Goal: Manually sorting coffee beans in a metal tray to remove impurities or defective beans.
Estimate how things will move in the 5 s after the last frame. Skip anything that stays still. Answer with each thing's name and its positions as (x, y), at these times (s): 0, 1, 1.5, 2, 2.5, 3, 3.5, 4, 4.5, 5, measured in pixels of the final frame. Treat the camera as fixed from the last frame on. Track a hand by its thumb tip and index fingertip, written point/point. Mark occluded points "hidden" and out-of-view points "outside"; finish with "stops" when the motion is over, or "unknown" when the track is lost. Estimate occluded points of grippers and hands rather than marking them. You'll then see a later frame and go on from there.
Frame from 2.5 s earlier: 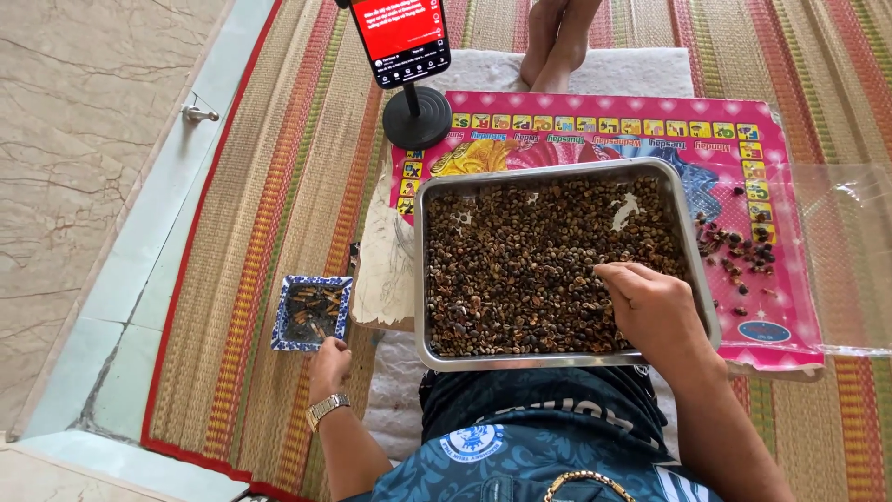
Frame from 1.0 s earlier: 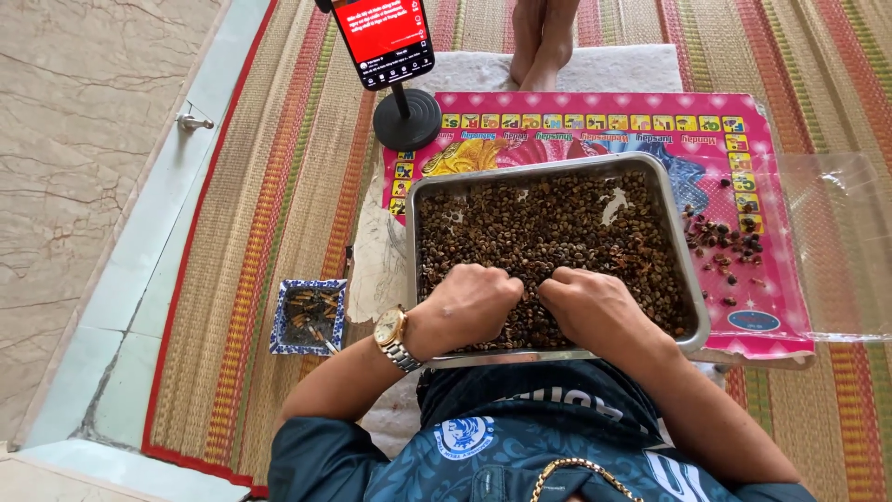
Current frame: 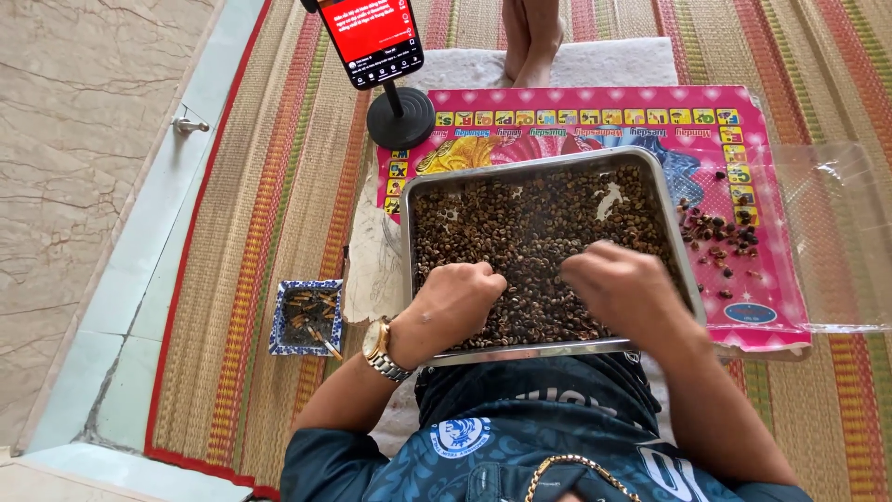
left hand: (479, 291)/(486, 295) (496, 278)/(494, 280) (487, 284)/(485, 288) (491, 318)/(489, 298) (507, 289)/(506, 288) (503, 284)/(508, 280) (488, 316)/(481, 306) (511, 285)/(517, 279) (504, 285)/(521, 260) (490, 303)/(485, 297)
right hand: (571, 272)/(572, 276) (535, 302)/(543, 295) (581, 266)/(581, 269) (627, 250)/(635, 222) (521, 294)/(518, 275) (579, 266)/(575, 261) (606, 266)/(612, 242) (523, 294)/(514, 269) (546, 273)/(544, 272) (650, 239)/(656, 220)

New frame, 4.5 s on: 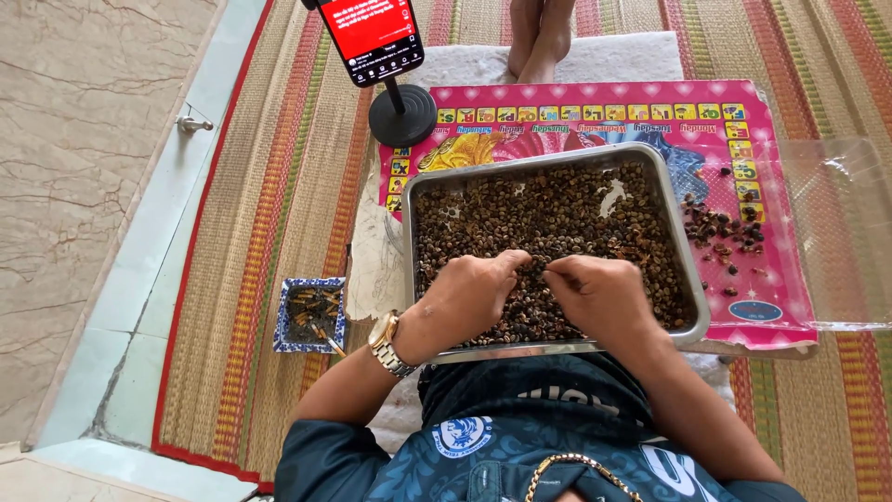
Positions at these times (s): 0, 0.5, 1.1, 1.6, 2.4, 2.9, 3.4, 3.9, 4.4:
left hand: (510, 283)/(527, 258) (496, 300)/(491, 295) (497, 294)/(496, 288) (512, 287)/(509, 286) (531, 278)/(540, 271) (502, 292)/(508, 273) (499, 291)/(501, 296) (524, 283)/(528, 286) (502, 296)/(501, 277)
right hand: (552, 271)/(550, 270) (658, 238)/(664, 219) (536, 299)/(541, 298) (575, 268)/(572, 264) (536, 282)/(535, 256) (700, 212)/(701, 198) (537, 307)/(536, 277) (531, 286)/(526, 269) (705, 226)/(710, 226)

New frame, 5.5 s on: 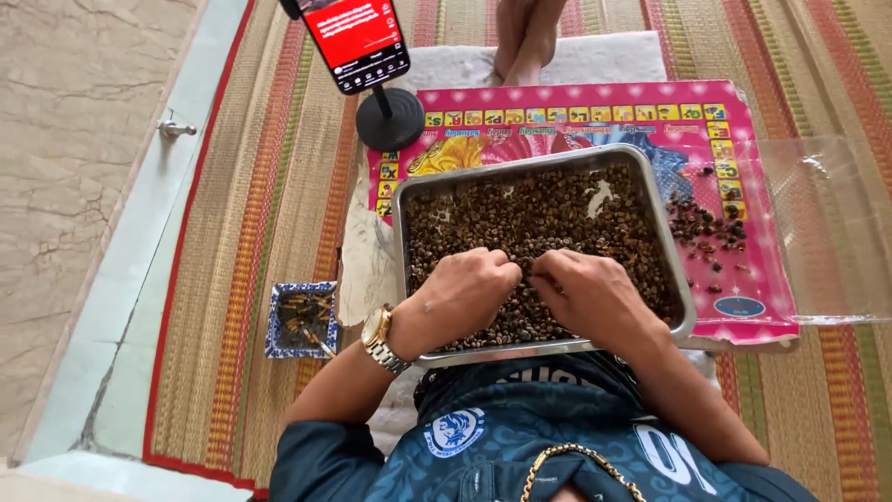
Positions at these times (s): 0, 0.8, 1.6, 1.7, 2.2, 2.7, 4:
left hand: (498, 280)/(499, 283) (483, 307)/(478, 290) (505, 308)/(503, 293) (508, 306)/(509, 292) (478, 283)/(478, 282) (489, 282)/(498, 285) (492, 256)/(501, 244)
right hand: (537, 282)/(542, 275) (559, 274)/(567, 278) (532, 300)/(540, 301) (532, 296)/(540, 298) (724, 215)/(725, 204) (542, 293)/(542, 261) (568, 272)/(568, 264)

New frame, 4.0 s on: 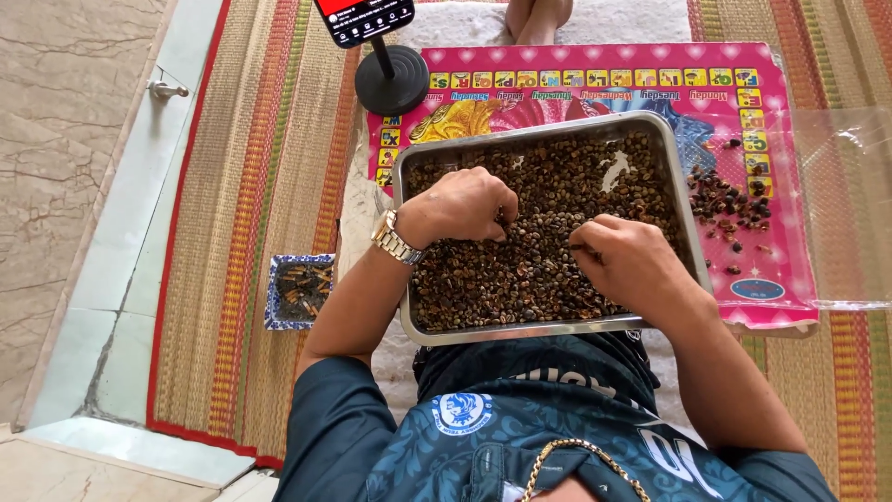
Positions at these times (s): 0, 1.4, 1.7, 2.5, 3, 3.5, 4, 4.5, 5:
left hand: (499, 236)/(509, 225) (526, 208)/(525, 206) (524, 215)/(527, 207) (507, 234)/(509, 234) (500, 251)/(505, 241) (506, 250)/(510, 244) (530, 216)/(525, 235) (506, 242)/(521, 221) (500, 246)/(494, 243)
right hand: (577, 255)/(578, 247) (541, 206)/(541, 207) (609, 201)/(615, 213) (543, 253)/(545, 232) (594, 223)/(591, 221) (559, 252)/(556, 250) (537, 230)/(536, 207) (709, 182)/(726, 176) (550, 251)/(552, 224)

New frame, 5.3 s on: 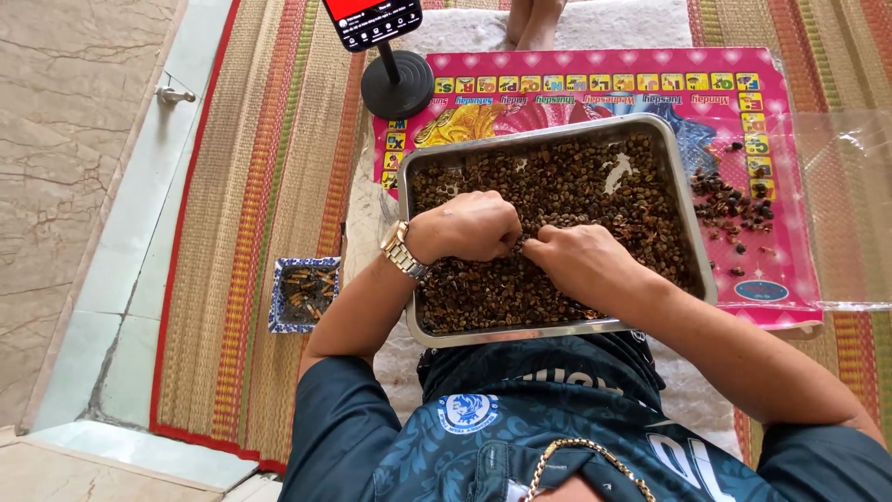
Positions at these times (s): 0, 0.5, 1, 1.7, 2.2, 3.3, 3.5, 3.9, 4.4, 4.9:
left hand: (504, 253)/(499, 253) (507, 247)/(511, 234) (506, 245)/(501, 248) (510, 232)/(519, 237) (524, 230)/(520, 233) (502, 250)/(519, 231) (504, 255)/(520, 233) (516, 238)/(517, 240) (541, 227)/(551, 225) (497, 248)/(512, 222)
right hand: (542, 253)/(538, 248) (542, 259)/(546, 254) (546, 265)/(553, 261) (552, 261)/(552, 254) (554, 220)/(530, 239) (607, 242)/(584, 231) (579, 247)/(555, 240) (603, 227)/(580, 217) (565, 205)/(534, 221) (775, 150)/(750, 152)

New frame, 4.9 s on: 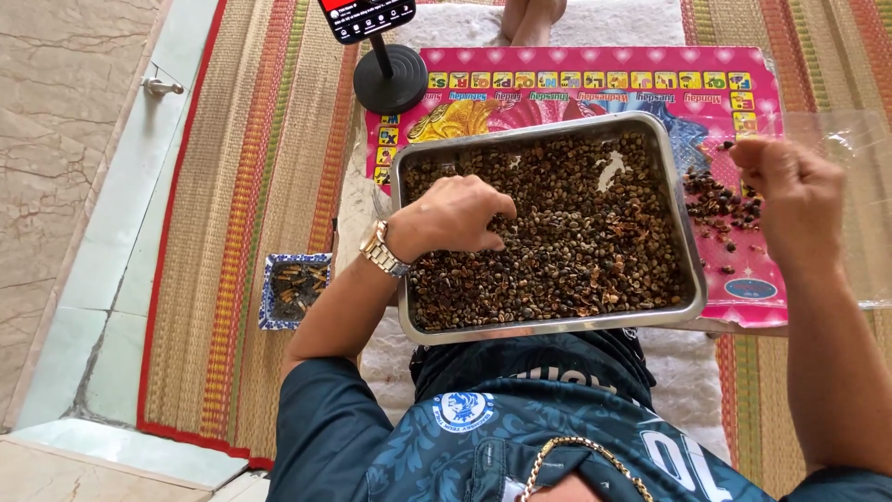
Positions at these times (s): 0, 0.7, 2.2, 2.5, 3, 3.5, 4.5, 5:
left hand: (493, 244)/(508, 218) (505, 232)/(512, 226) (519, 204)/(524, 190) (526, 211)/(532, 197) (507, 228)/(518, 212) (495, 263)/(497, 257) (492, 256)/(495, 246) (493, 237)/(497, 217)
right hand: (769, 147)/(745, 149) (526, 264)/(531, 241) (539, 190)/(530, 184) (534, 206)/(528, 188) (715, 183)/(711, 158) (546, 264)/(547, 230) (541, 242)/(540, 238) (543, 246)/(543, 241)

